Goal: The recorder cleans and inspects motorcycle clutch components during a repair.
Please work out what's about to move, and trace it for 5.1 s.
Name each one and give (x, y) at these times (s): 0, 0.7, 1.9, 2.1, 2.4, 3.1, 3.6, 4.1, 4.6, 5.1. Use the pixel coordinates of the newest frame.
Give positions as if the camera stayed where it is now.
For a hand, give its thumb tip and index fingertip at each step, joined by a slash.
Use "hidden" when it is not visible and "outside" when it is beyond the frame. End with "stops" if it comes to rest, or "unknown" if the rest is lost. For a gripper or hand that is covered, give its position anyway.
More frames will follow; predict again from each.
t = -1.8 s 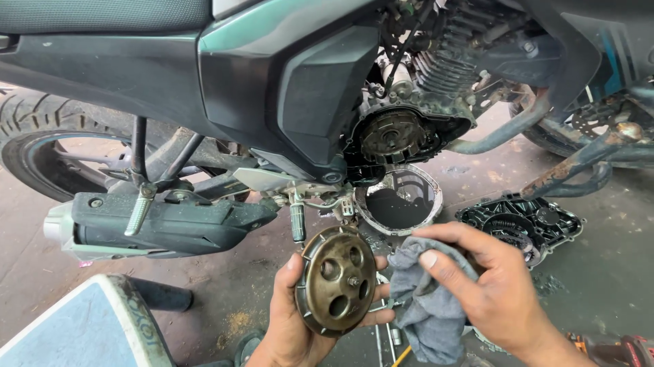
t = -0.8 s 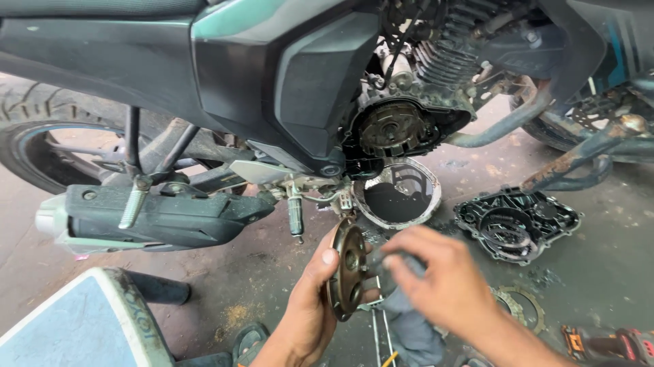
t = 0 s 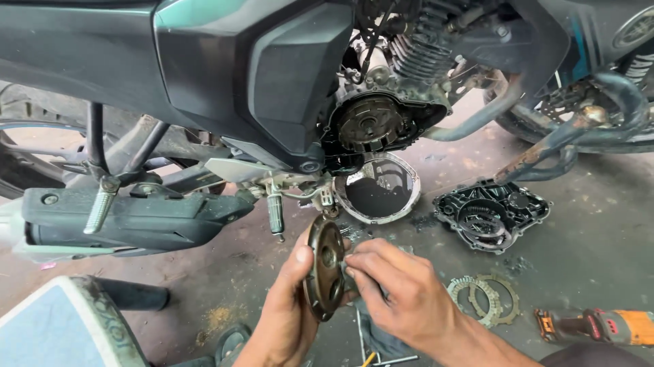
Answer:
round metal clutch pressure plate: (325, 268) (327, 266) (314, 262) (320, 261) (331, 263) (322, 263) (324, 262) (328, 265) (346, 264) (331, 270)
grey cloth rag: (386, 331) (405, 267) (383, 301) (382, 272) (376, 325) (378, 319) (379, 315) (376, 320) (375, 332) (370, 299)
left hand: (302, 247)/(328, 221) (310, 254)/(330, 219) (288, 263)/(317, 212) (282, 246)/(328, 221) (296, 243)/(350, 236) (285, 239)/(334, 231) (287, 238)/(334, 239) (296, 242)/(334, 224) (365, 304)/(337, 206) (301, 242)/(341, 241)
right hand: (355, 274)/(352, 263) (380, 253)/(378, 239) (364, 264)/(364, 255) (367, 267)/(369, 253) (361, 277)/(355, 260) (364, 266)/(359, 252) (358, 267)/(354, 254) (354, 269)/(353, 255) (365, 263)/(352, 258) (363, 276)/(359, 263)

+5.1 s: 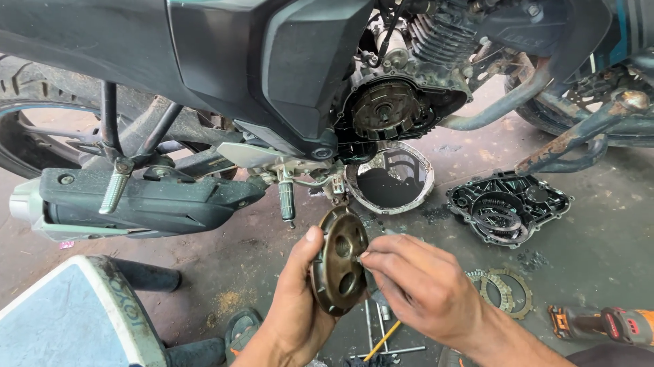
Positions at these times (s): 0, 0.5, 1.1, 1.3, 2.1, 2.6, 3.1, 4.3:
round metal clutch pressure plate: (340, 261) (331, 251) (345, 257) (342, 257) (344, 257) (345, 255) (338, 255) (313, 244)
grey cloth rag: (380, 291) (395, 310) (392, 315) (382, 292) (382, 288) (397, 313) (384, 287) (410, 267)
left hand: (311, 231)/(351, 232) (294, 228)/(343, 212) (317, 235)/(354, 216) (312, 233)/(357, 232) (314, 229)/(360, 234) (320, 229)/(349, 210) (314, 234)/(345, 213) (283, 222)/(318, 201)
right hand: (373, 268)/(370, 255) (380, 256)/(378, 248) (376, 261)/(375, 249) (376, 261)/(375, 247) (377, 264)/(375, 249) (374, 263)/(373, 250) (395, 238)/(393, 228) (435, 214)/(418, 222)

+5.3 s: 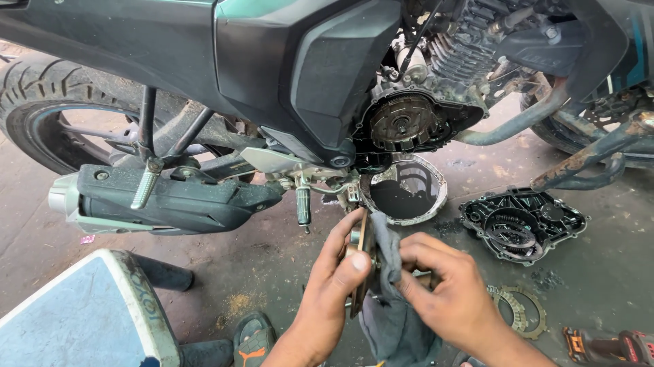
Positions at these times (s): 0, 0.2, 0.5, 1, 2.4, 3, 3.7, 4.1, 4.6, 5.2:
round metal clutch pressure plate: (361, 262) (364, 264) (370, 262) (366, 273) (372, 268) (385, 288) (349, 263) (364, 270) (374, 270) (361, 271)
grey cloth rag: (390, 304) (389, 280) (393, 310) (400, 311) (404, 287) (432, 340) (414, 305) (411, 285) (412, 304) (402, 301)
left hand: (357, 254)/(359, 216) (368, 263)/(364, 221) (381, 278)/(364, 224) (376, 281)/(366, 234) (379, 292)/(373, 231) (416, 357)/(391, 232) (313, 248)/(358, 218) (353, 271)/(366, 219) (393, 303)/(374, 222) (357, 281)/(360, 217)
right hand: (393, 274)/(390, 264) (396, 278)/(397, 264) (396, 278)/(397, 268) (393, 289)/(391, 278) (399, 293)/(397, 274) (400, 269)/(376, 264) (428, 256)/(391, 256) (404, 283)/(396, 262) (403, 282)/(387, 263) (403, 283)/(386, 260)

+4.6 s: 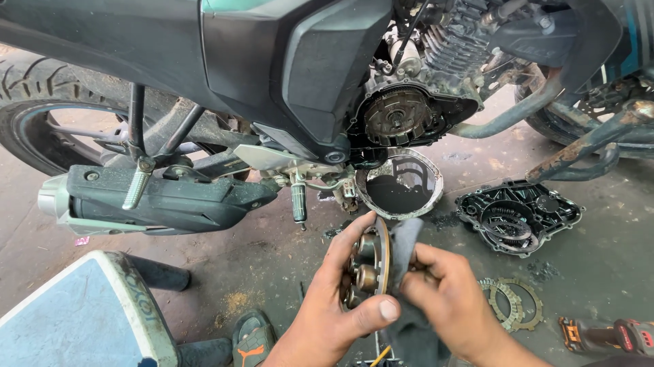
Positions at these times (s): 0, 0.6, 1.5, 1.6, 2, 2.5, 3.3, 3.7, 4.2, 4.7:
round metal clutch pressure plate: (370, 267) (357, 268) (392, 290) (398, 298) (360, 266) (366, 258) (371, 245) (403, 289) (377, 257) (351, 229)
grey cloth rag: (409, 301) (399, 298) (438, 342) (433, 333) (416, 301) (415, 317) (432, 276) (379, 219) (403, 226) (389, 298)
left hand: (389, 301)/(369, 219) (352, 279)/(355, 215) (420, 350)/(391, 233) (414, 345)/(403, 247) (403, 315)/(343, 207) (391, 282)/(336, 195) (342, 250)/(345, 231) (380, 279)/(385, 259) (345, 257)/(349, 237) (326, 239)/(326, 221)
right hand: (399, 279)/(383, 260) (400, 280)/(382, 257) (403, 276)/(388, 263) (409, 274)/(390, 269) (409, 257)/(386, 253) (410, 252)/(393, 254) (438, 232)/(433, 206) (420, 251)/(402, 231) (424, 248)/(403, 228) (400, 274)/(387, 256)

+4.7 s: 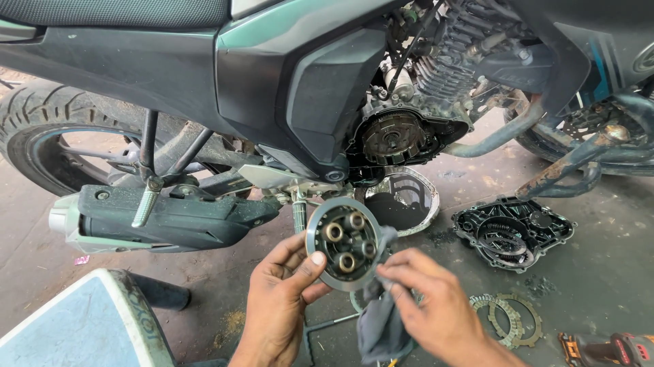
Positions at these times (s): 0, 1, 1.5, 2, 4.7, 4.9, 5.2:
round metal clutch pressure plate: (345, 244) (400, 279) (357, 245) (381, 263) (351, 233) (344, 232) (350, 233)
grey cloth rag: (382, 311) (402, 225) (411, 303) (413, 313) hidden hidden (395, 329)
left hand: (322, 253)/(322, 236) (365, 275)/(370, 253) (330, 248)/(330, 228) (372, 275)/(361, 240) (334, 236)/(330, 213) (327, 236)/(324, 214) (311, 233)/(318, 216)
right hand: (392, 287)/(380, 270) (424, 236)/(413, 217) (410, 262)/(395, 247) (404, 262)/(397, 249) unknown

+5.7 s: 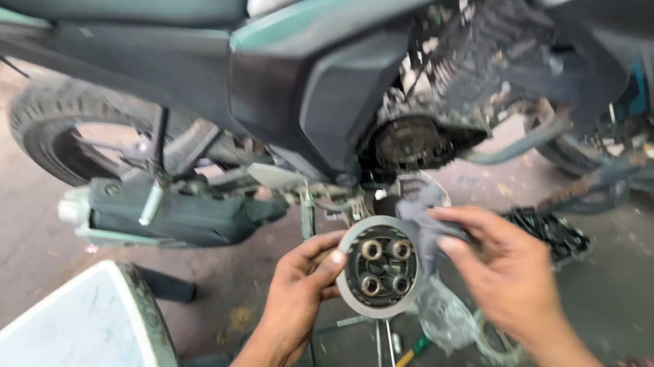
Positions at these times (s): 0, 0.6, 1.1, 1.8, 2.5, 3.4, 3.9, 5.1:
round metal clutch pressure plate: (380, 267) (361, 257) (344, 239) (347, 234) (376, 266) (339, 242) (364, 257) (378, 289)
grey cloth rag: (424, 219) (415, 300) (392, 314) (358, 322) (429, 286) (414, 330) (353, 363) (415, 310)
left hand: (340, 253)/(350, 239) (316, 240)/(335, 226) (291, 234)/(306, 213) (310, 237)/(317, 217) (328, 251)/(344, 235) (294, 239)/(308, 217) (324, 254)/(332, 233) (351, 272)/(365, 257)
right hand: (442, 251)/(433, 221) (428, 249)/(415, 236) (403, 275)/(397, 263) (383, 290)/(386, 283) (435, 241)/(438, 225) (399, 278)/(389, 256) (359, 331)/(346, 307) (415, 258)/(410, 243)

